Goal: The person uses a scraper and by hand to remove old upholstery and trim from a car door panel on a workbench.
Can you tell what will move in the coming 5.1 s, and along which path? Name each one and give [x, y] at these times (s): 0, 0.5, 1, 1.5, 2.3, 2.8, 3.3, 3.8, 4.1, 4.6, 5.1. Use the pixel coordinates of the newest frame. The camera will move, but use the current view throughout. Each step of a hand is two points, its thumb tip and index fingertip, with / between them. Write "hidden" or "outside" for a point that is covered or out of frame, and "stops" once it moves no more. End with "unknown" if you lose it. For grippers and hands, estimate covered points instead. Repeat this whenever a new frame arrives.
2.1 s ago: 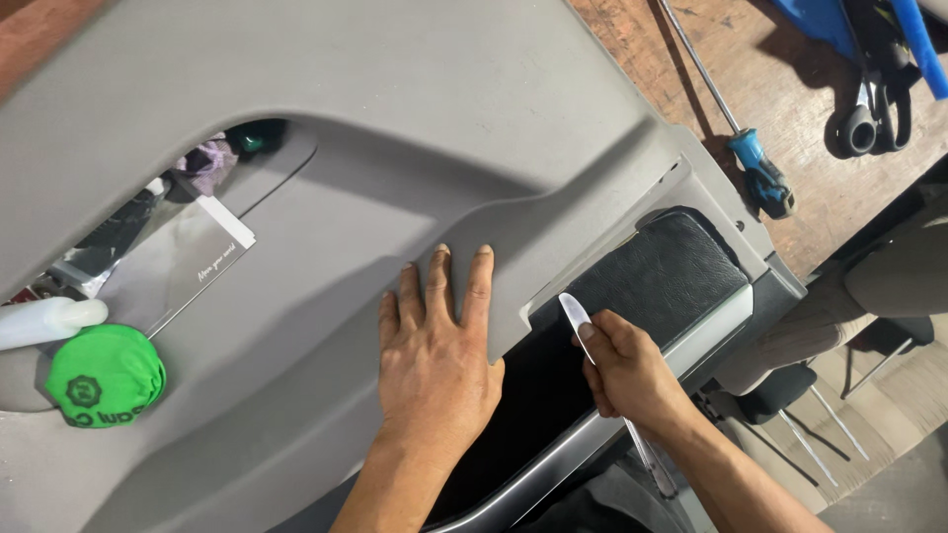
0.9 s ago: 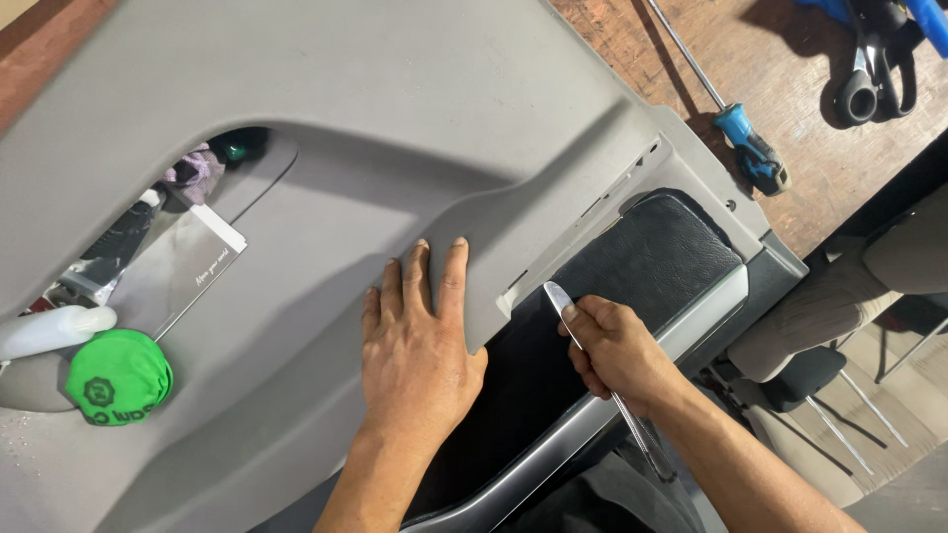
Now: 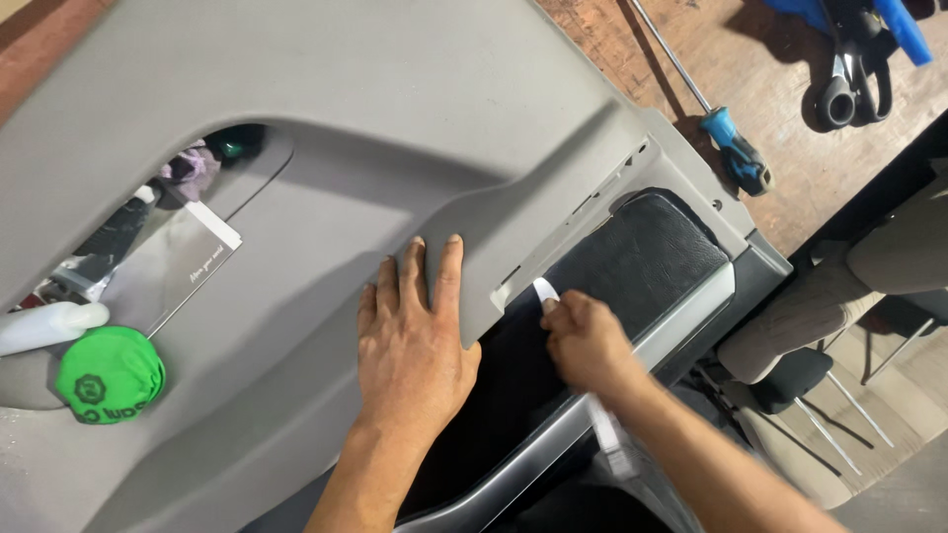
flat metal scraper: [585, 379] [619, 360] [618, 345] [617, 367] [608, 357] [605, 353] [594, 367] [639, 405] [642, 369] [623, 330] [632, 342]
left hand: [472, 347]/[454, 233] [464, 347]/[451, 235] [466, 340]/[451, 232] [456, 347]/[449, 232] [459, 343]/[450, 229] [464, 342]/[449, 228] [461, 340]/[444, 229] [550, 394]/[513, 335] [517, 335]/[494, 298] [530, 312]/[513, 266] [509, 276]/[442, 203]
right hand: [549, 299]/[544, 331] [571, 293]/[579, 323] [564, 284]/[574, 314] [568, 293]/[571, 325] [558, 292]/[564, 326] [554, 289]/[560, 323] [547, 291]/[548, 326] [627, 401]/[634, 427] [643, 374]/[626, 372] [634, 331]/[625, 344] [582, 279]/[580, 307]

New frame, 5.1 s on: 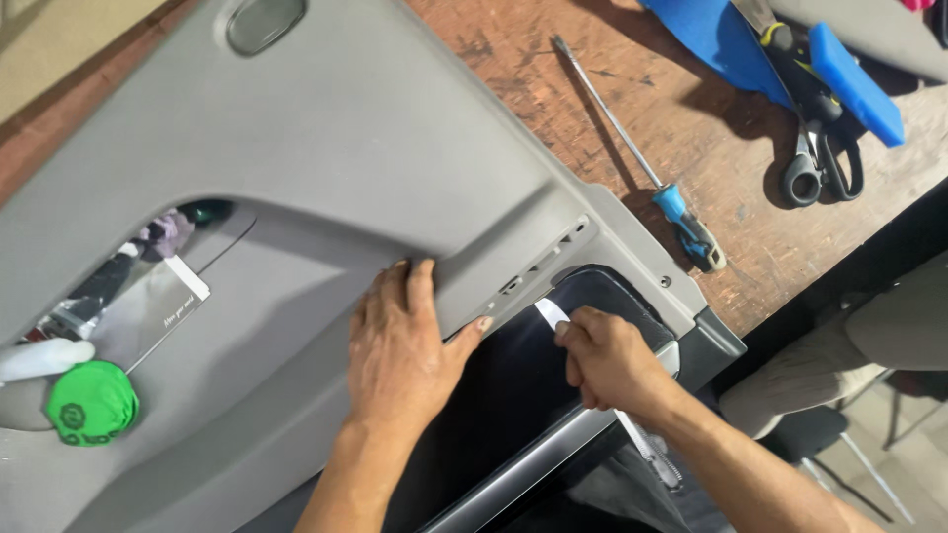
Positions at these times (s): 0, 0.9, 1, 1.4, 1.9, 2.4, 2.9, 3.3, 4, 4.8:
flat metal scraper: [609, 395] [645, 391] [639, 385] [620, 377] [643, 381] [665, 372] [671, 370] [680, 358] [648, 353] [684, 367]
left hand: [481, 324]/[419, 253] [490, 318]/[441, 251] [491, 318]/[442, 248] [494, 314]/[452, 249] [493, 317]/[447, 248] [496, 317]/[448, 248] [498, 316]/[451, 249] [498, 313]/[452, 247] [488, 304]/[456, 240] [503, 316]/[460, 245]
right hand: [564, 326]/[563, 352] [595, 315]/[602, 343] [592, 310]/[597, 338] [580, 295]/[578, 325] [609, 301]/[591, 328] [607, 303]/[614, 316] [606, 300]/[619, 328] [622, 273]/[619, 301] [600, 252]/[598, 280] [645, 279]/[631, 303]

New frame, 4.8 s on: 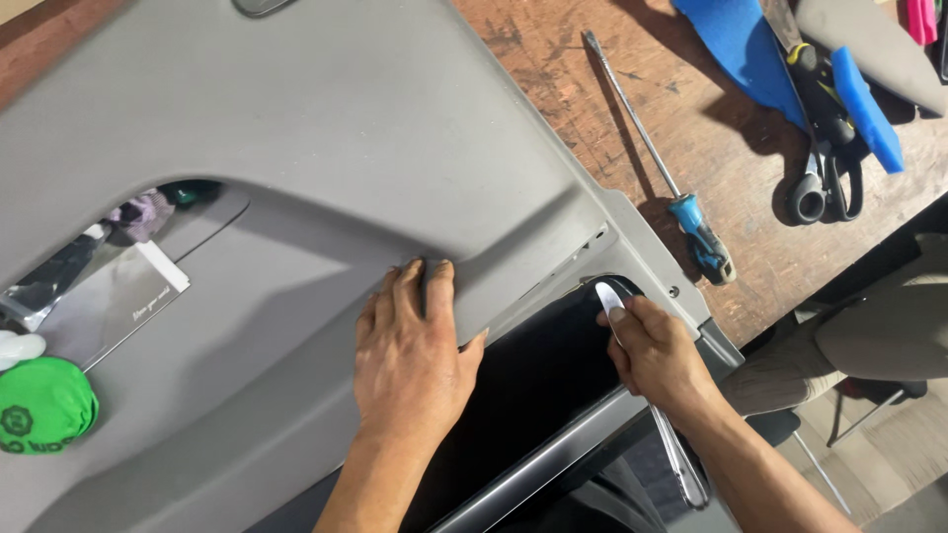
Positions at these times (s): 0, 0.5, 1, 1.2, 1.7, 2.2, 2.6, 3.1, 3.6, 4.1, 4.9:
flat metal scraper: [650, 394] [642, 376] [639, 377] [629, 423] [651, 384] [655, 408] [647, 384] [641, 399] [646, 388] [645, 386] [647, 379]
right hand: [619, 306]/[602, 328] [606, 278]/[590, 298] [618, 286]/[600, 305] [608, 337]/[590, 359] [607, 298]/[598, 321] [613, 314]/[603, 343] [597, 299]/[592, 327] [594, 311]/[590, 340] [596, 298]/[586, 331] [589, 298]/[585, 328] [588, 295]/[589, 325]

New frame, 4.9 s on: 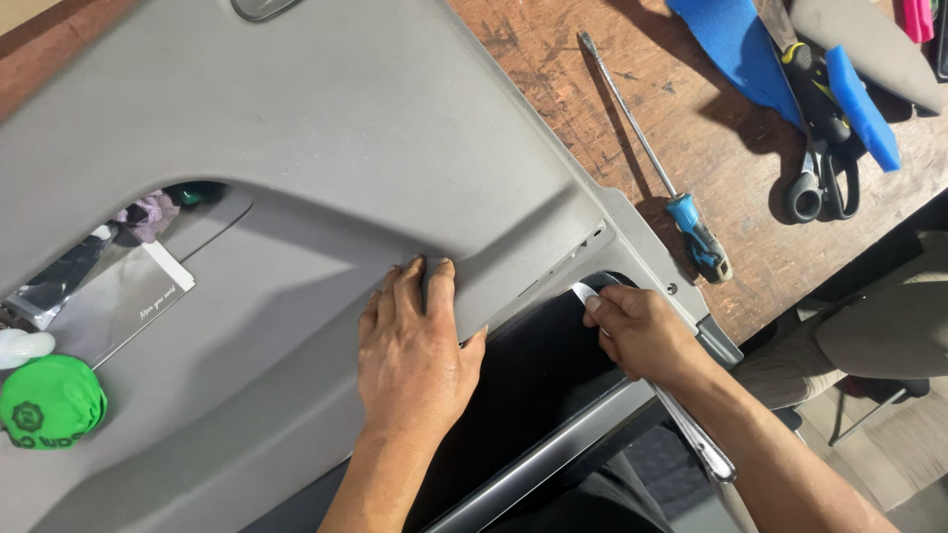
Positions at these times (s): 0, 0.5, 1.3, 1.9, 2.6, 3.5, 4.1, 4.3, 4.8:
flat metal scraper: [652, 382] [653, 405] [644, 388] [638, 380] [660, 417] [580, 405] [615, 402] [619, 400] [631, 428]
right hand: [591, 299]/[593, 329] [589, 321]/[598, 357] [599, 311]/[598, 337] [582, 297]/[587, 326] [603, 329]/[601, 361] [564, 305]/[555, 332] [578, 316]/[570, 341] [574, 310]/[572, 342] [582, 328]/[584, 364]

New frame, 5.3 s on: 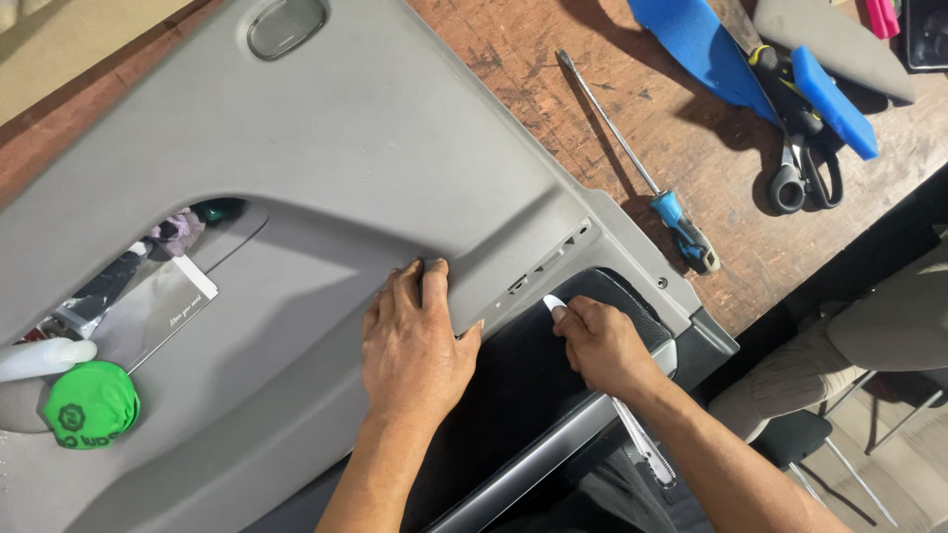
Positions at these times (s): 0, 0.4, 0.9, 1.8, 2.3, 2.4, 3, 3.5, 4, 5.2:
flat metal scraper: [609, 391] [619, 386] [655, 415] [606, 360] [675, 360] [694, 359] [633, 382] [638, 375] [698, 379] [632, 405]
left hand: [475, 327]/[439, 259] [478, 329]/[440, 263] [482, 328]/[441, 261] [479, 333]/[450, 263] [479, 331]/[450, 267] [480, 332]/[451, 265] [483, 334]/[455, 266] [485, 339]/[458, 271] [483, 342]/[455, 278] [480, 355]/[460, 287]
right hand: [556, 306]/[561, 338] [561, 305]/[570, 337] [604, 317]/[602, 352] [617, 270]/[602, 286] [630, 275]/[623, 293] [637, 281]/[627, 303] [636, 294]/[619, 308] [645, 286]/[629, 301] [664, 308]/[648, 309] [644, 341]/[629, 346]

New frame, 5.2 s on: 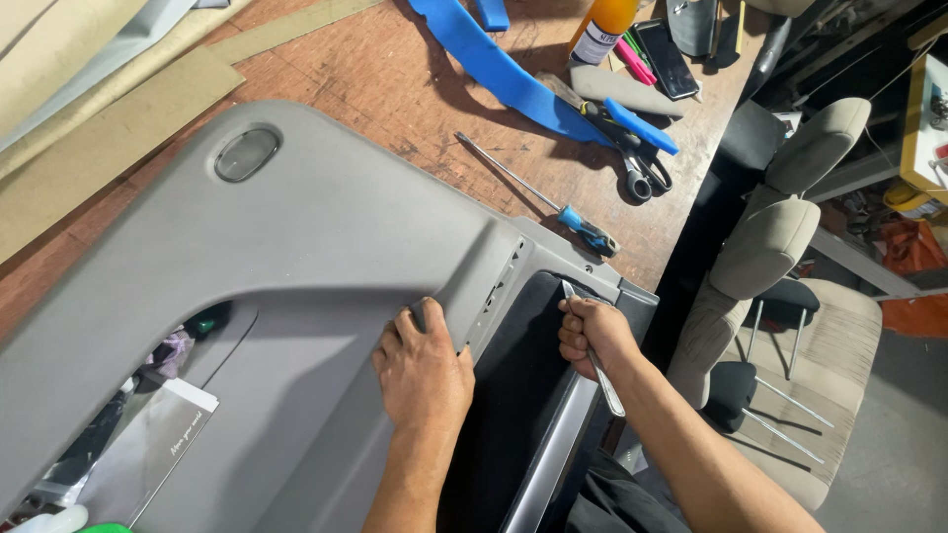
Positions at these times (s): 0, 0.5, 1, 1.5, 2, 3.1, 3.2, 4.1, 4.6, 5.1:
flat metal scraper: [591, 349] [587, 347] [510, 390] [497, 373] [494, 349] [498, 358] [494, 364] [496, 361] stops
left hand: [464, 353]/[426, 307] [465, 362]/[424, 313] [527, 397]/[511, 387] [504, 360]/[503, 370] [496, 340]/[501, 355] [499, 347]/[502, 360] [497, 356]/[504, 365] [500, 351]/[501, 363] [496, 345]/[498, 364] [496, 341]/[499, 357]
right hand: [574, 299]/[566, 307] [564, 295]/[560, 309] [511, 404]/[501, 422] [554, 301]/[542, 286] [530, 308]/[518, 290] [527, 314]/[519, 299] [527, 314]/[519, 297] [521, 315]/[511, 300] stops

